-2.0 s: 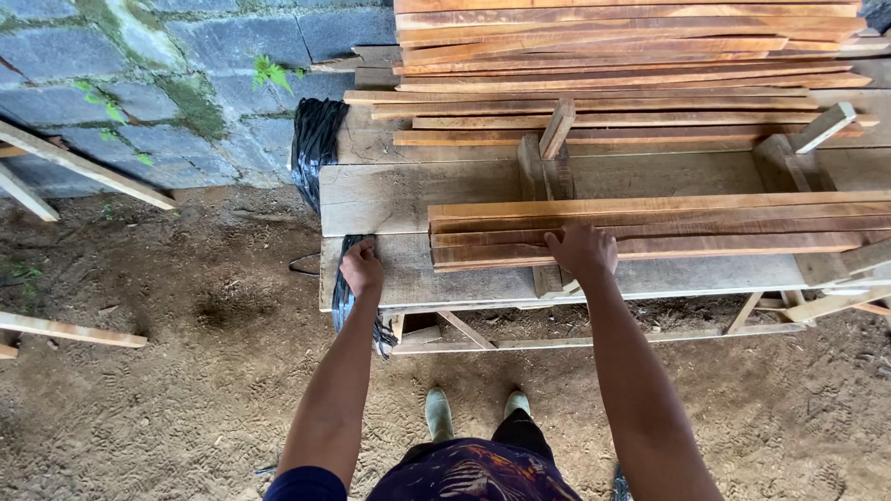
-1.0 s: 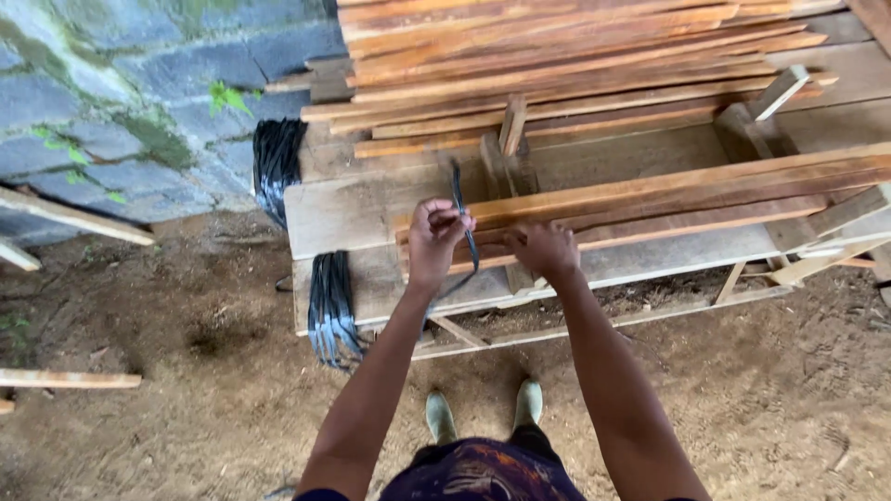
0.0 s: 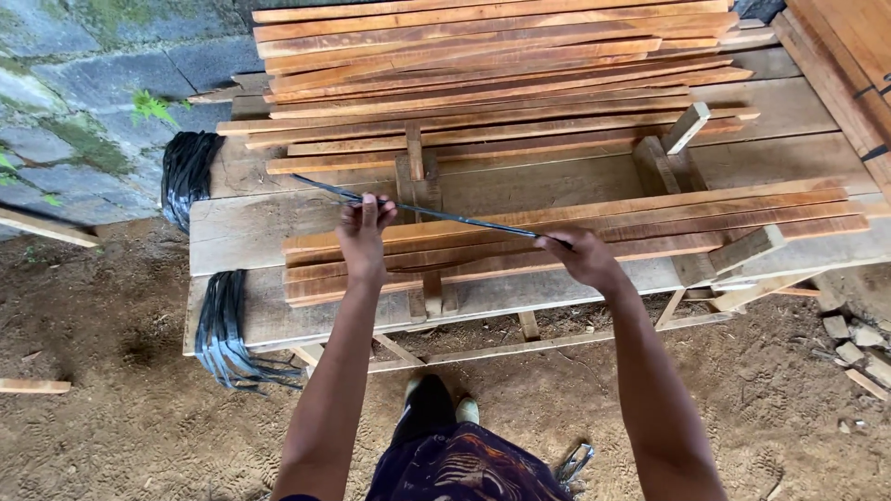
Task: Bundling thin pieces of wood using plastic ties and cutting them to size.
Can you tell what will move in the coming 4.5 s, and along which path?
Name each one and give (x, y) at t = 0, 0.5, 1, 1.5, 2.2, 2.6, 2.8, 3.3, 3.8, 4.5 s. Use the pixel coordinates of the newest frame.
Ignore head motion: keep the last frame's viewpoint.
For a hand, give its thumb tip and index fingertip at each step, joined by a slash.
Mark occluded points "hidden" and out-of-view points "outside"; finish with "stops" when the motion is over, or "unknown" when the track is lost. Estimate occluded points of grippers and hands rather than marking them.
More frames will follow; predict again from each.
black plastic tie: (452, 217) (498, 215) (515, 211) (542, 210) (528, 232) (511, 236) (507, 239) (479, 232) (464, 213) (485, 244)
left hand: (364, 193)/(369, 202) (423, 180)/(427, 185) (429, 188)/(431, 190) (443, 176)/(416, 171) (503, 310)/(505, 304) (505, 310)/(497, 311) (497, 315)/(490, 312) (474, 315)/(473, 312) (480, 293)/(483, 291) (476, 273)/(491, 261)
right hand: (544, 242)/(538, 244) (516, 227)/(522, 194) (499, 212)/(494, 206) (507, 196)/(501, 193) (492, 221)/(490, 223) (487, 238)/(491, 248) (488, 239)/(492, 249) (481, 230)/(478, 230) (466, 217)/(454, 207) (461, 216)/(459, 215)

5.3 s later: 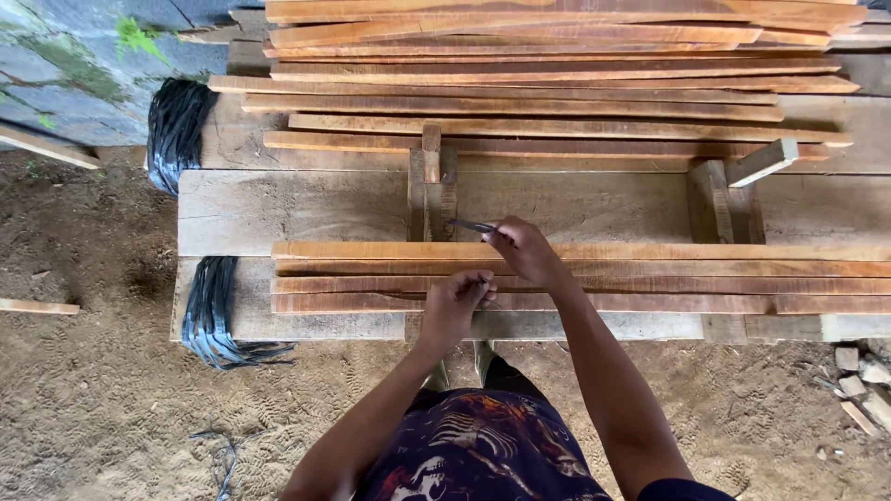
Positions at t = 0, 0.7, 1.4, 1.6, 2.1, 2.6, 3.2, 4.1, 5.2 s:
black plastic tie: (490, 239) (485, 250) (495, 248) (485, 249) (491, 249) (489, 264) (478, 254) (475, 255) (469, 245)
left hand: (483, 285)/(491, 279) (484, 219)/(492, 210) (462, 201)/(452, 169) (449, 244)/(439, 220) (485, 257)/(471, 243) (469, 261)/(475, 270) (471, 246)/(472, 247) (478, 251)/(475, 256) (449, 214)/(457, 234)
right hand: (489, 237)/(492, 243) (491, 244)/(479, 247) (488, 239)/(492, 265) (485, 237)/(485, 255) (496, 236)/(492, 253) (493, 263)/(491, 265) (492, 250)/(486, 249) (484, 255)/(484, 250) (467, 221)/(477, 226)

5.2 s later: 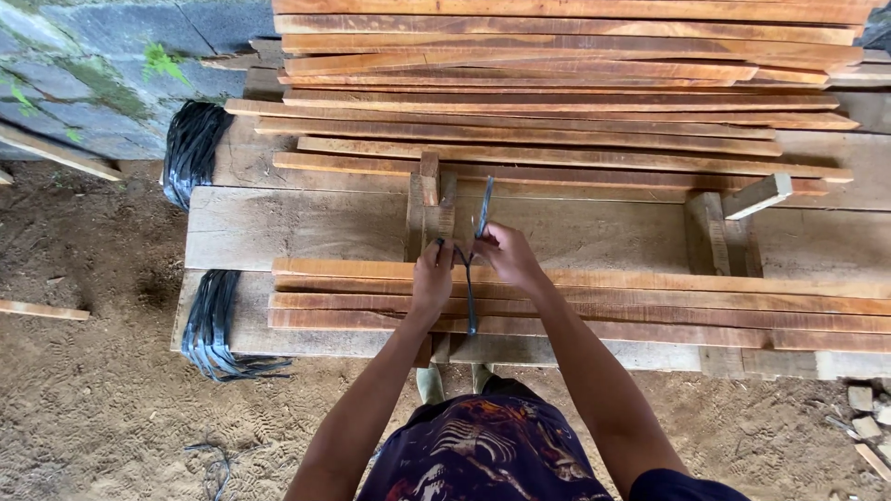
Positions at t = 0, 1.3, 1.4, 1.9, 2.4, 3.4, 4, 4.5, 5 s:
black plastic tie: (468, 269) (465, 278) (465, 281) (466, 285) (463, 277) (464, 283) (457, 284) (461, 288) (460, 276)
left hand: (449, 237)/(457, 257) (452, 255)/(457, 279) (449, 259)/(458, 279) (461, 260)/(453, 268) (444, 249)/(450, 270) (455, 250)/(459, 270) (436, 243)/(442, 263) (447, 256)/(448, 276) (441, 248)/(442, 266)
right hand: (467, 245)/(477, 250) (453, 224)/(458, 240) (457, 232)/(460, 246) (461, 228)/(466, 240) (472, 234)/(467, 243) (455, 228)/(461, 242) (458, 219)/(464, 235) (461, 225)/(465, 239) (451, 228)/(459, 245)

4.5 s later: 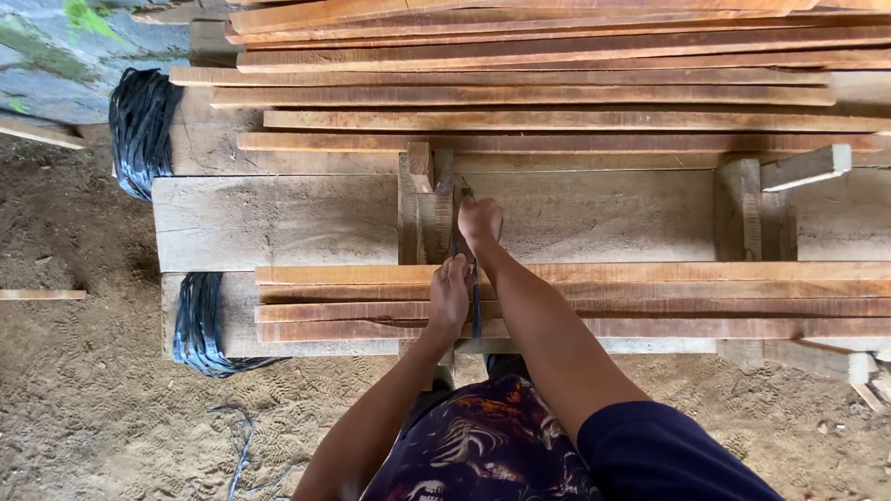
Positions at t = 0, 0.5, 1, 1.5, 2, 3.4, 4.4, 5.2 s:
black plastic tie: (475, 278) (473, 267) (473, 275) (475, 267) (469, 267) (478, 262) (465, 256) (466, 252)
left hand: (460, 254)/(463, 277) (452, 243)/(454, 265) (454, 242)/(462, 273) (457, 235)/(456, 217) (448, 204)/(458, 234) (479, 248)/(468, 237) (471, 248)/(463, 249) (473, 255)/(460, 241)
right hand: (468, 203)/(473, 216) (457, 207)/(467, 224) (476, 196)/(477, 212) (497, 257)/(494, 264) (475, 277)/(467, 249) (511, 249)/(513, 212) (474, 263)/(469, 244) (472, 256)/(464, 241)

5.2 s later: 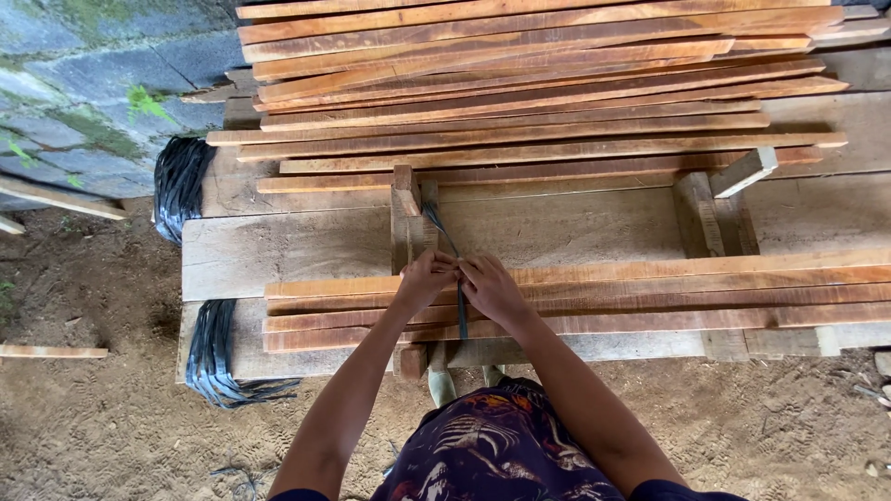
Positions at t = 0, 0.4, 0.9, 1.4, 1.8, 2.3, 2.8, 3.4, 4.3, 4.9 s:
bundle of thin wooden slats: (613, 296) (613, 296) (613, 296) (613, 296) (613, 296) (613, 296) (613, 296) (613, 296) (608, 309) (598, 307)
black plastic tie: (459, 273) (460, 275) (463, 276) (463, 279) (460, 275) (461, 275) (462, 280) (461, 288) (461, 300) (461, 300)
left hand: (465, 277)/(455, 265) (457, 275)/(450, 266) (457, 273)/(441, 273) (456, 271)/(439, 262) (454, 271)/(456, 267) (461, 269)/(455, 269) (455, 275)/(452, 285) (459, 289)/(454, 309) (417, 285)/(406, 271) (405, 296)/(398, 270)
right hand: (464, 276)/(456, 262) (462, 275)/(456, 260) (461, 266)/(459, 260) (462, 265)/(469, 264) (461, 262)/(465, 260) (460, 261)/(463, 262) (450, 254)/(460, 253) (462, 254)/(461, 250) (475, 261)/(484, 266) (478, 281)/(494, 269)

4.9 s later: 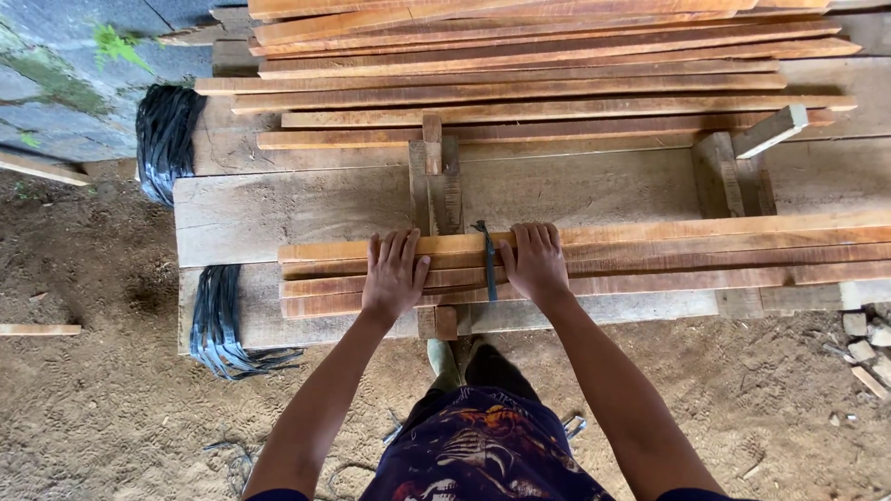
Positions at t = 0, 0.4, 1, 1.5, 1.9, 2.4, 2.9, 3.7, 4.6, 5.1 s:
bundle of thin wooden slats: (640, 257) (646, 258) (645, 247) (629, 245) stops
black plastic tie: hidden hidden hidden hidden hidden hidden hidden (249, 309) (502, 305) (633, 275)
left hand: (425, 257)/(416, 231) (425, 255)/(418, 228) (427, 261)/(406, 225) (403, 298)/(405, 264) (322, 299)/(334, 279) (242, 303)/(239, 305) (247, 302)/(238, 307) (243, 287)/(257, 287) (469, 288)/(471, 274) (567, 262)/(566, 255)
right hand: (500, 242)/(514, 230) (505, 240)/(515, 228) (498, 247)/(519, 216) (448, 271)/(505, 225) (409, 266)/(423, 254) (411, 284)/(428, 278) (408, 287)/(427, 280) (406, 288)/(425, 286) (528, 325)/(519, 320) (704, 285)/(721, 254)

